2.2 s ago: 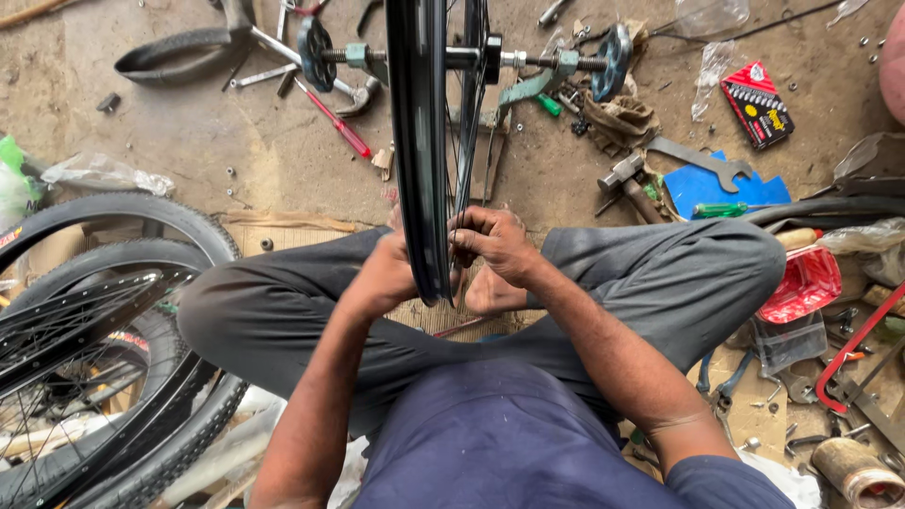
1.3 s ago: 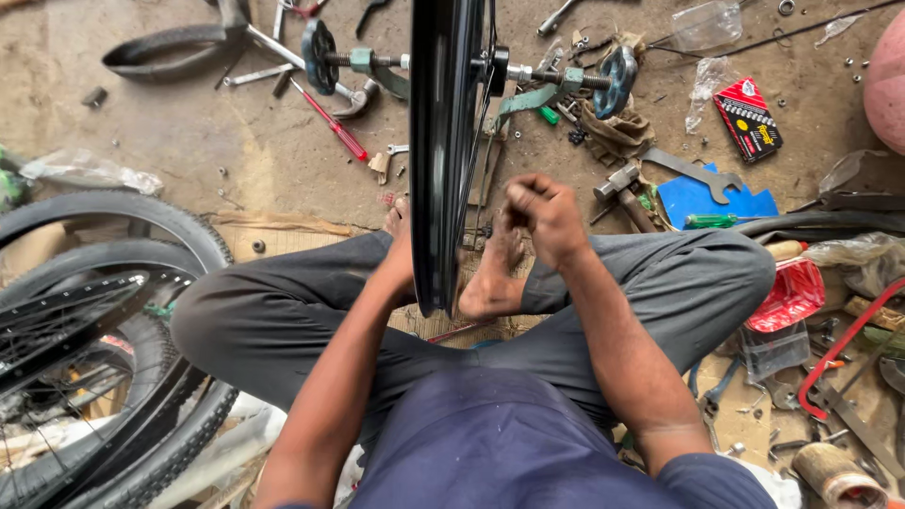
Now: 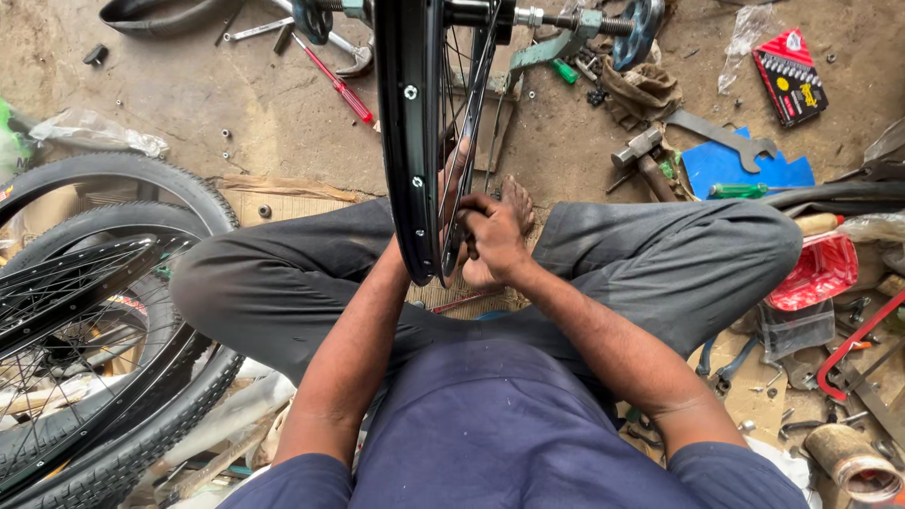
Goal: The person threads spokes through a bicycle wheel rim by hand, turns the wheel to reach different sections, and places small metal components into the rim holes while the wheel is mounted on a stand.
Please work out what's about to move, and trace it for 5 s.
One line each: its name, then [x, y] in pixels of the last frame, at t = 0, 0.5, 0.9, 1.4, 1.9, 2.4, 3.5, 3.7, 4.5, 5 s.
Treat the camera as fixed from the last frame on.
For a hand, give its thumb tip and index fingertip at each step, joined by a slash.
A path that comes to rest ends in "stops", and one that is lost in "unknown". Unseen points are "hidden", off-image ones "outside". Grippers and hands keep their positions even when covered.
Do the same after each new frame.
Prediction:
black spoked bicycle wheel: [430, 85] [421, 90] [422, 91] [430, 84] [430, 71] [441, 67] [408, 89] [410, 93] [423, 90] [424, 95]
round metal spoke wrench: [459, 222] [455, 219] [453, 217] [460, 205] [456, 196] hidden hidden hidden [452, 229] [449, 242]
left hand: [461, 180]/[452, 155] [459, 200]/[453, 162] [455, 241]/[449, 216] [450, 240]/[460, 232] [472, 226]/[449, 198] [452, 260]/[453, 246] [463, 216]/[457, 182] [456, 182]/[450, 164] [451, 226]/[444, 223] [458, 233]/[446, 225]
right hand: [462, 213]/[455, 206] [462, 210]/[461, 197] [463, 211]/[456, 208] [461, 200]/[459, 194] [462, 191]/[454, 191] [470, 216]/[471, 214] [454, 213]/[446, 207] [464, 201]/[459, 190] [456, 218]/[453, 211] [467, 198]/[463, 190]

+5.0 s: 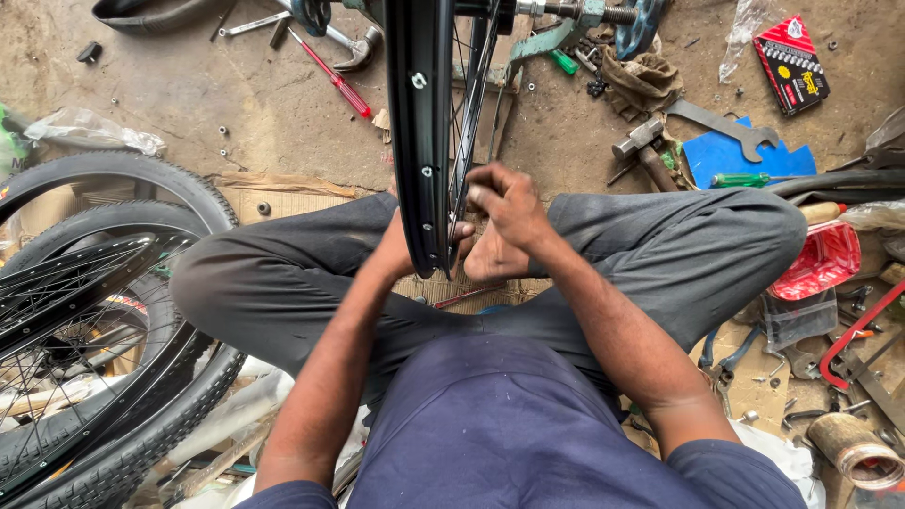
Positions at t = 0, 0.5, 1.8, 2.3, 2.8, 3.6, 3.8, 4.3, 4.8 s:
black spoked bicycle wheel: [433, 82] [438, 58] [451, 55] [444, 41] [455, 33] [433, 32] [461, 30] [461, 47] [452, 58]
round metal spoke wrench: [455, 234] [452, 249] hidden hidden hidden [538, 140] [550, 132] [559, 139] [541, 153]
left hand: [465, 224]/[452, 216] [421, 236]/[454, 232] [475, 229]/[464, 215] [442, 248]/[450, 237] [437, 181]/[434, 176] [353, 224]/[397, 184] [430, 199]/[438, 203] [428, 101]/[432, 111] [450, 102]/[453, 114]
right hand: [474, 190]/[469, 181] [460, 205]/[459, 208] [469, 190]/[462, 187] [459, 214]/[457, 216] [469, 228]/[471, 219] [543, 149]/[540, 116] [554, 134]/[550, 111] [568, 137]/[571, 122] [550, 150]/[552, 134]

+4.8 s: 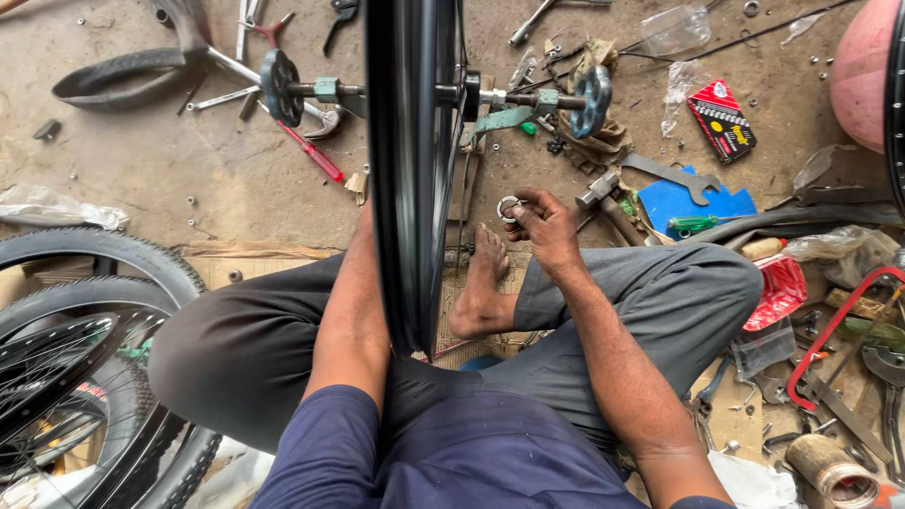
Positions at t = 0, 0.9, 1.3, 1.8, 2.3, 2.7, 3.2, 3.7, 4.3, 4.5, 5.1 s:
black spoked bicycle wheel: [416, 127] [416, 137] [424, 133] [427, 128] [424, 127] [434, 124] [422, 124] [416, 129] [417, 138] [415, 133] [403, 157]
round metal spoke wrench: [509, 211] [489, 230] [479, 311] [465, 307] [454, 308] [458, 308] [458, 329] [447, 331] [451, 299] [449, 302] [440, 316]
left hand: [417, 166]/[420, 176] [425, 160]/[427, 173] [426, 158]/[427, 171] [427, 159]/[426, 173] [429, 156]/[427, 171] [426, 158]/[427, 171] [422, 149]/[431, 147] [422, 166]/[426, 163] [424, 175]/[427, 172] [417, 184]/[420, 180] [429, 274]/[431, 271]
right hand: [517, 208]/[516, 193] [494, 232]/[492, 215] [481, 305]/[469, 291] [470, 325]/[459, 312] [440, 340]/[446, 316] [443, 328]/[450, 318] [438, 377]/[451, 342] [421, 369]/[435, 339] [447, 320]/[446, 303] [457, 310]/[451, 292] [448, 270]/[439, 257]

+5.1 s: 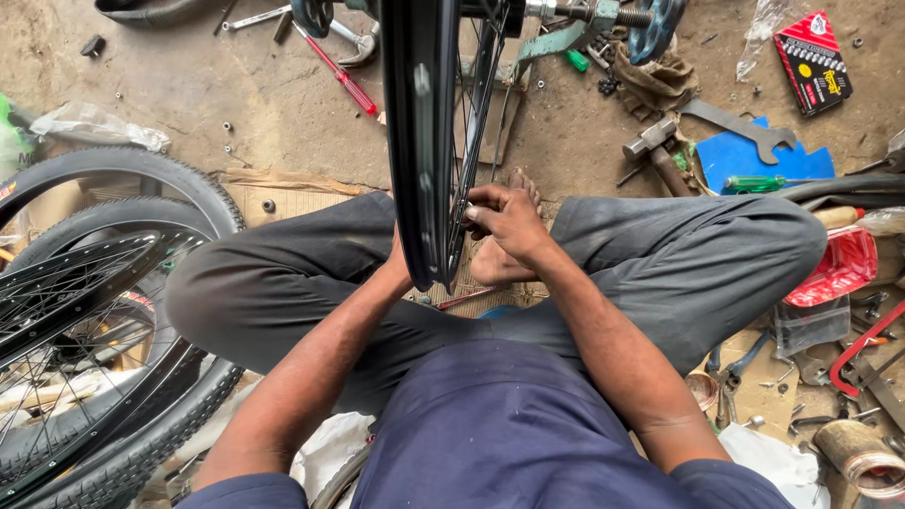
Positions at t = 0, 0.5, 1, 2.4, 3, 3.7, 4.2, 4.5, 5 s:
black spoked bicycle wheel: [433, 85] [408, 85] [398, 152] [345, 137] [390, 120] [422, 115] [392, 129] [401, 71] [413, 111]
round metal spoke wrench: [455, 250] [442, 261] hidden [461, 138] hidden hidden [518, 117] hidden hidden
left hand: [451, 214]/[454, 210] [429, 241]/[434, 229] [294, 273]/[374, 254] [340, 248]/[314, 183] [338, 239]/[329, 150] [377, 242]/[342, 166] [388, 221]/[356, 167] [395, 251]/[348, 168] [406, 264]/[357, 180]
right hand: [471, 210]/[462, 196] [460, 245]/[460, 229] [440, 252]/[374, 184] [436, 198]/[459, 165] [422, 216]/[424, 180] [446, 179]/[455, 148] [498, 147]/[516, 134] [447, 80]/[436, 52] [412, 149]/[419, 120]

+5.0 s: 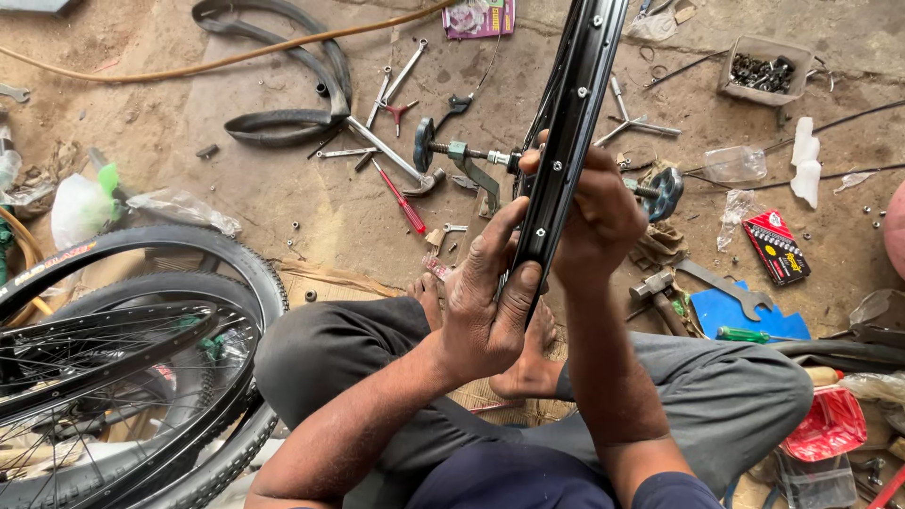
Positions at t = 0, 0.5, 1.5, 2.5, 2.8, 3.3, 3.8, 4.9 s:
black spoked bicycle wheel: [557, 164] [555, 159] [553, 157] [551, 151] [544, 155] [548, 156] [548, 154] [537, 153]
round metal spoke wrench: hidden hidden [637, 172] hidden hidden [634, 155] hidden [576, 203]
left hand: [527, 263]/[514, 199] [528, 258]/[515, 194] [527, 242]/[519, 187] [523, 243]/[507, 189] [519, 244]/[507, 193] [535, 239]/[512, 174] [522, 224]/[521, 171] [509, 239]/[513, 195]
right hand: [546, 189]/[556, 172] [569, 170]/[563, 141] [635, 203]/[642, 183] [561, 206]/[534, 182] [539, 179]/[504, 194] [633, 186]/[628, 163] [534, 246]/[536, 222] [562, 222]/[569, 201]

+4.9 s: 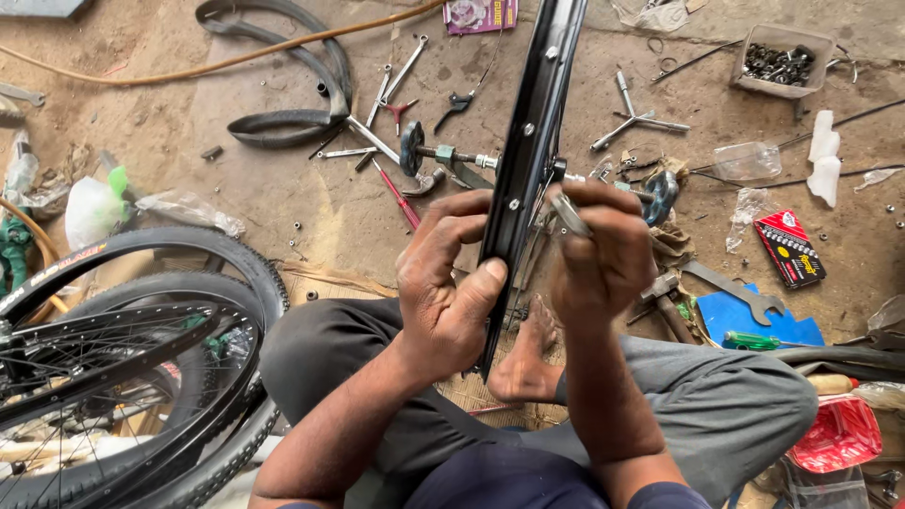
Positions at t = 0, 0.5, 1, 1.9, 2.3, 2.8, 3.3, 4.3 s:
black spoked bicycle wheel: [526, 167] [528, 163] [539, 167] [540, 179] [531, 172] [538, 171] [547, 170] [536, 166]
round metal spoke wrench: [568, 215] hidden hidden hidden [552, 229] hidden hidden hidden
left hand: [500, 253]/[504, 208] [499, 245]/[494, 194] [509, 254]/[502, 208] [503, 250]/[514, 206] [511, 248]/[509, 204] [497, 253]/[509, 210] [513, 255]/[518, 211] [516, 243]/[510, 198]
right hand: [555, 235]/[562, 213] [530, 214]/[516, 178] [500, 229]/[535, 231] [500, 256]/[533, 262] [534, 253]/[550, 237] [520, 261]/[524, 229] [508, 252]/[533, 240] [522, 263]/[536, 243]

